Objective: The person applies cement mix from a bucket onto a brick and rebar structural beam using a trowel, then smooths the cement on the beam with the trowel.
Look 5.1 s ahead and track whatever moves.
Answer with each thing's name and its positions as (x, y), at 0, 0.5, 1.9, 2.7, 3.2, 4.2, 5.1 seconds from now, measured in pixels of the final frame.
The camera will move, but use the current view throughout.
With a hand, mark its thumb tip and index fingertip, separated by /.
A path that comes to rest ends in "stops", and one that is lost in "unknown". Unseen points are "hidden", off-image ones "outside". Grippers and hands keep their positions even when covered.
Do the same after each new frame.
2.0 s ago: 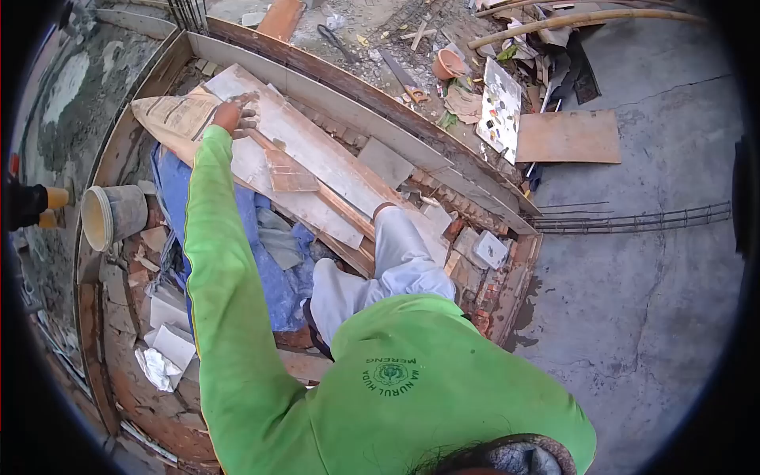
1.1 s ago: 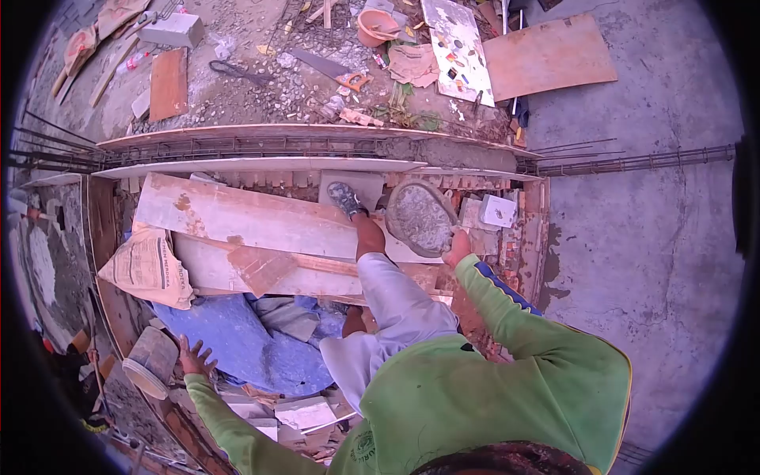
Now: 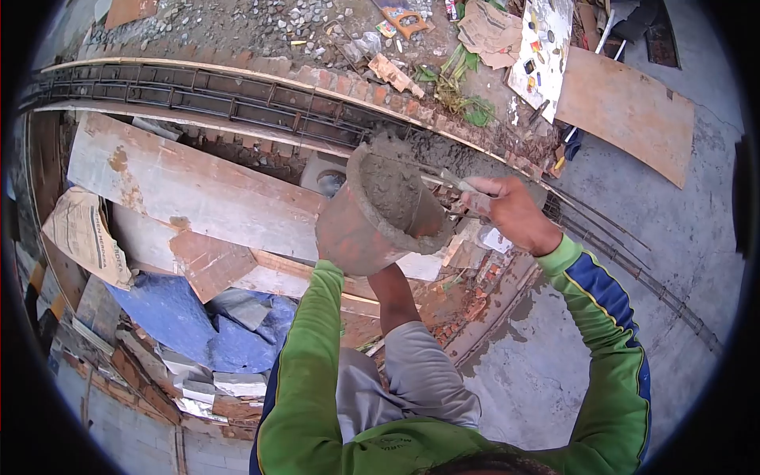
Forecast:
cement-coated reddish bucket: (380, 214) (410, 176) (401, 144) (224, 440) (235, 410) (313, 269) (307, 270)
metal trowel with wooden handle: hidden hidden hidden hidden (405, 204) (405, 204) (501, 195)
left hand: (331, 219)/(347, 209) (357, 226)/(376, 216) (355, 190)/(350, 187) (265, 425)/(227, 402) (228, 389)/(225, 383) (312, 311)/(309, 298) (312, 300)/(311, 293)
right hand: (468, 200)/(461, 192) (462, 131)/(460, 125) (473, 110)/(485, 104) outside/(233, 472) (294, 470)/(287, 458) (425, 225)/(426, 215) (497, 218)/(497, 211)

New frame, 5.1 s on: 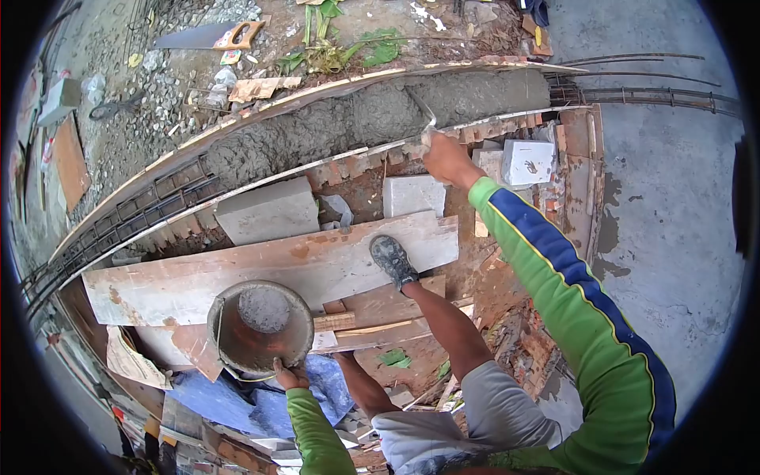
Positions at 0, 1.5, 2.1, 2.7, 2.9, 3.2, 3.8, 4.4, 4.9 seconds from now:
metal trowel with wooden handle: (426, 116) (459, 107) (506, 96) (401, 139) (405, 144) (217, 178) (336, 120) (425, 117) (397, 122)
left hand: (276, 359)/(278, 351) (285, 352)/(291, 344) stops
right hand: (435, 153)/(437, 142) (482, 127)/(483, 125) (520, 109)/(518, 105) (424, 140)/(433, 148) (444, 181)/(444, 155) (254, 185)/(234, 170) (362, 135)/(361, 129) (439, 157)/(442, 138) (422, 135)/(415, 126)

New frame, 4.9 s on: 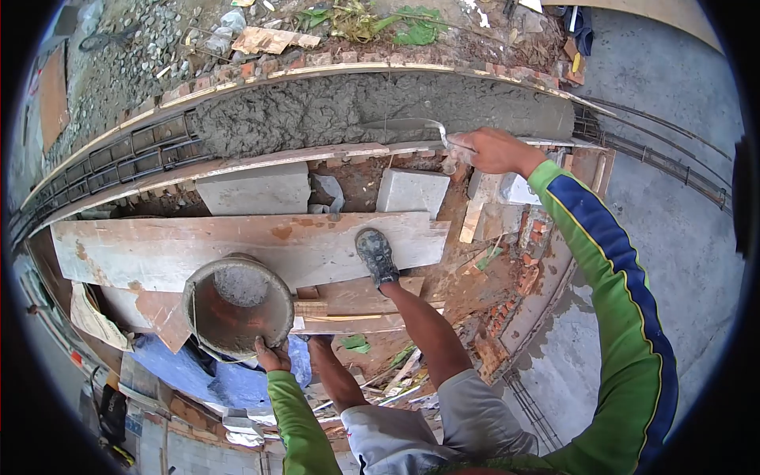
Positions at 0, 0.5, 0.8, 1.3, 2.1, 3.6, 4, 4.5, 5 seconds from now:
cement-coated reddish bucket: (239, 306) (235, 303) (216, 313) (215, 306) (213, 294) (200, 272) (203, 277) (209, 286) (204, 268)
metal trowel with wooden handle: (430, 128) (426, 124) (469, 142) (224, 149) (249, 129) (508, 91) (559, 104) (535, 106) (489, 121)
left hand: (257, 336)/(260, 329) (253, 333)/(257, 325) (229, 354)/(233, 347) (234, 343)/(240, 337) (231, 330)/(245, 327) (200, 311)/(205, 306) (210, 315)/(216, 312) (221, 323)/(226, 319) (214, 306)/(222, 309)
right hand: (458, 154)/(450, 139) (456, 144)/(458, 142) (502, 182)/(499, 171) (258, 180)/(261, 154) (273, 152)/(281, 147) (538, 126)/(532, 121) (580, 138)/(577, 137) (559, 145)/(555, 142) (512, 157)/(508, 140)

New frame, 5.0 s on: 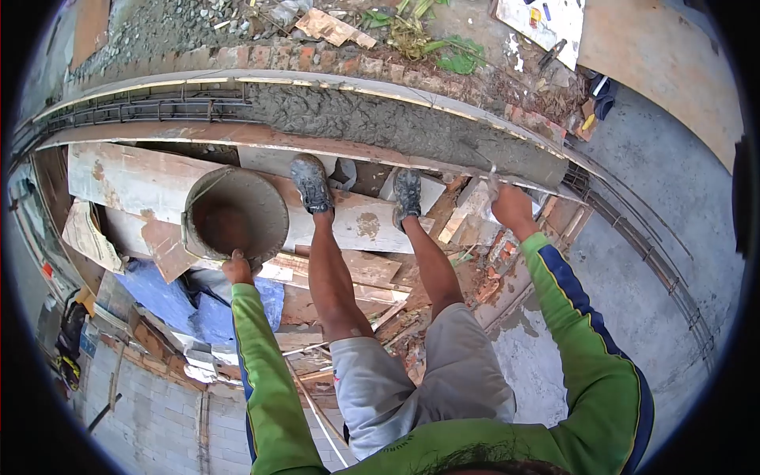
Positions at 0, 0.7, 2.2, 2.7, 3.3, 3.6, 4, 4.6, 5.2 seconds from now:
cement-coated reddish bucket: (235, 216) (222, 220) (215, 229) (226, 229) (230, 219) (227, 220) (228, 221) (227, 225) (219, 235)
metal trowel with wooden handle: (489, 170) (328, 116) (384, 131) (455, 167) (499, 170) (492, 150) (550, 166) (459, 146) (289, 123)
left hand: (238, 249)/(242, 253) (221, 252)/(225, 255) (209, 263)/(214, 262) (218, 261)/(220, 260) (219, 252)/(220, 249) (216, 252)/(217, 248) (217, 254)/(218, 252) (219, 257)/(217, 258) (217, 267)/(223, 269)
right hand: (496, 201)/(497, 187) (336, 139)/(343, 127) (391, 171)/(397, 164) (468, 219)/(471, 193) (505, 207)/(507, 203) (495, 176)/(495, 175) (552, 193)/(553, 192) (466, 181)/(470, 174) (307, 143)/(313, 132)

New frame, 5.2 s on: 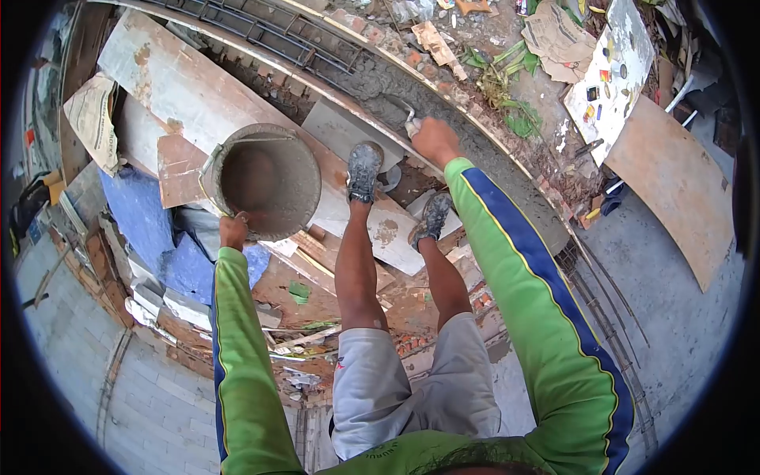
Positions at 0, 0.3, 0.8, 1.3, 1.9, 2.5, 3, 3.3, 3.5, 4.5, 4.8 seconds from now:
cement-coated reddish bucket: (264, 182) (256, 189) (248, 296) (312, 393) (328, 442) (295, 407) (231, 422) (212, 421) (216, 428) (172, 388) (157, 382)
metal trowel with wooden handle: (403, 112) (427, 133) (435, 158) (435, 170) (435, 170) hidden hidden hidden hidden hidden hidden
left hand: (247, 213)/(250, 219) (249, 226)/(253, 226) (264, 331)/(269, 326) (316, 402)/(318, 398) (348, 457)/(349, 451) (305, 413)/(303, 407) (246, 433)/(245, 426) (224, 430)/(224, 424) (224, 436)/(226, 429) (176, 394)/(177, 389) (161, 389)/(162, 385)
right hand: (420, 137)/(424, 131) (446, 174)/(446, 152) (477, 210)/(470, 206) (510, 257)/(508, 257) (571, 257)/(572, 257) (435, 377)/(444, 373) (199, 362)/(203, 362) (196, 359)/(198, 358) (185, 373)/(188, 371) (159, 367)/(160, 368) (140, 349)/(142, 350)

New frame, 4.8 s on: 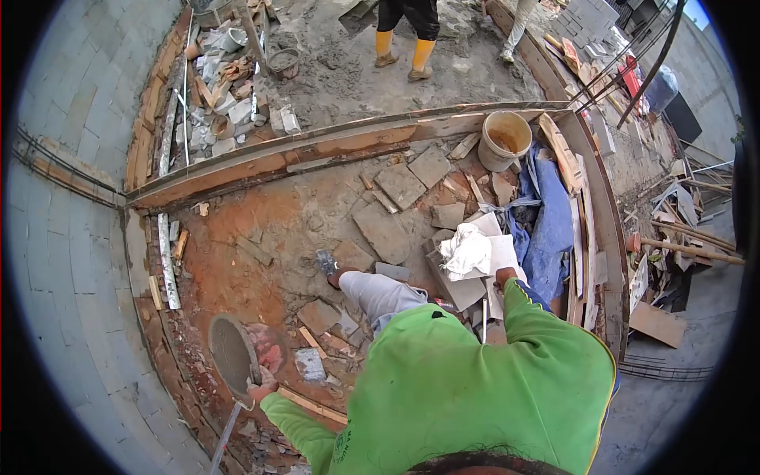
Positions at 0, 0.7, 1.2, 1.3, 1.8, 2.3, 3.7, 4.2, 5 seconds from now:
cement-coated reddish bucket: (245, 355) (203, 281) (175, 119) (178, 105) (204, 113) (254, 85) (283, 56) stops
cement-coated gray bucket: (283, 64) (283, 64) (283, 64) (283, 64) (283, 64) (283, 64) (353, 55) (286, 156) (199, 263)
left hand: (247, 378)/(251, 370) (196, 282)/(204, 277) (167, 129)/(174, 128) (169, 116)/(174, 116) (199, 118)/(203, 122) (246, 87)/(249, 92) (274, 55)/(273, 67) (253, 63)/(255, 71) (319, 99)/(317, 104)
right hand: (489, 277)/(489, 280) (318, 109)/(320, 114) (323, 57)/(327, 60) (323, 48)/(328, 49) (288, 55)/(291, 54) (278, 61)/(278, 62) (359, 49)/(354, 49) (287, 88)/(287, 92) (224, 258)/(226, 261)

